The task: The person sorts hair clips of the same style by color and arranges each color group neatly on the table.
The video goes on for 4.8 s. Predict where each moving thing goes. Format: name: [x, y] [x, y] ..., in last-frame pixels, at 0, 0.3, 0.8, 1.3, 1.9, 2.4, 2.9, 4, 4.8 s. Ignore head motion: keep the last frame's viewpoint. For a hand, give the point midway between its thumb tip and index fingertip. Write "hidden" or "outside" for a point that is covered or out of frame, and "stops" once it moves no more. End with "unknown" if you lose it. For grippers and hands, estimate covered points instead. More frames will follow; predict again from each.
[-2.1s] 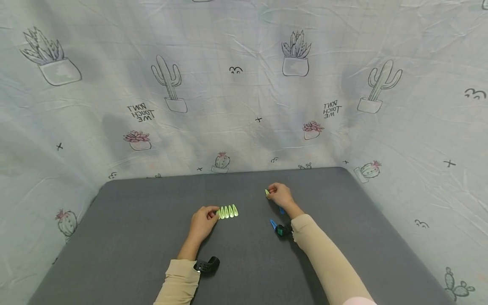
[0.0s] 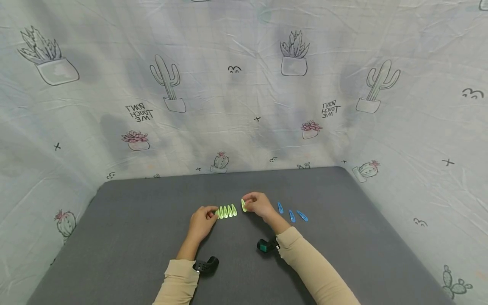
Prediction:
left hand: [215, 214] [215, 214] [215, 214] [215, 214] [216, 210] [244, 220] [270, 225] stops
right hand: [241, 204] [237, 207] [236, 208] [237, 206] [258, 201] [286, 205] [302, 211] [301, 216] [301, 216]

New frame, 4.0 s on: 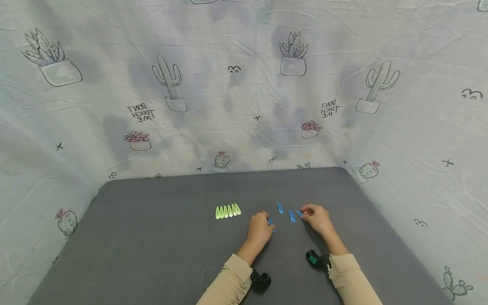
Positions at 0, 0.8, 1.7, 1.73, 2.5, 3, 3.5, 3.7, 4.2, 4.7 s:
blue snap hair clip: [271, 223] [270, 225] [235, 220] [234, 220] [219, 226] stops
blue snap hair clip: [301, 214] [301, 213] [301, 213] [300, 213] [301, 214] [300, 215] [301, 215] [301, 215] [291, 213] [256, 216]
left hand: [270, 224] [267, 226] [232, 220] [231, 220] [214, 226] stops
right hand: [301, 216] [300, 215] [300, 215] [300, 215] [300, 216] [301, 216] [301, 216] [301, 217] [291, 211] [254, 215]

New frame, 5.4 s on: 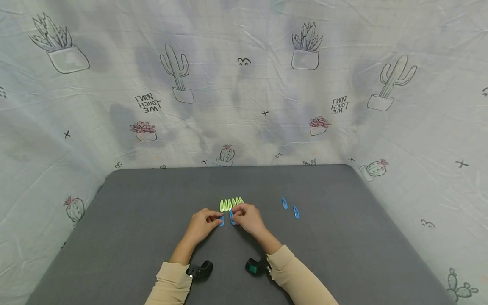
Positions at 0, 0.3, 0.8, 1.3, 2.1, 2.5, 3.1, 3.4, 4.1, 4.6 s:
right hand: [229, 216] [226, 217] [225, 219] [234, 211] [273, 204] [288, 205] [297, 210] [295, 211] [295, 212] [286, 209]

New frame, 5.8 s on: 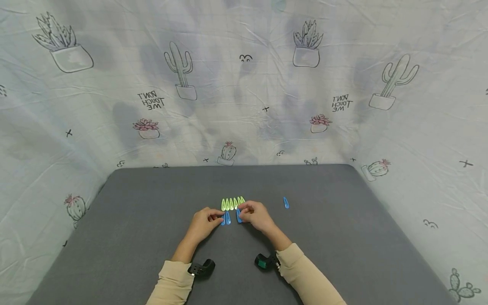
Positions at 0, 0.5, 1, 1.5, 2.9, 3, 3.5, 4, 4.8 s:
right hand: [236, 213] [231, 215] [231, 216] [231, 216] [260, 203] [263, 202] [281, 198] stops

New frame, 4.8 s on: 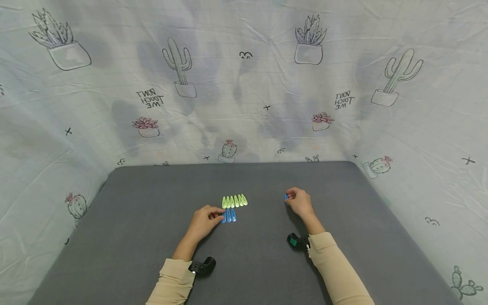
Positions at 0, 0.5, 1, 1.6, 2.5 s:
blue snap hair clip: [287, 198] [286, 203] [279, 203] [260, 208] [238, 216]
right hand: [285, 198] [284, 202] [278, 201] [258, 206] [236, 213]

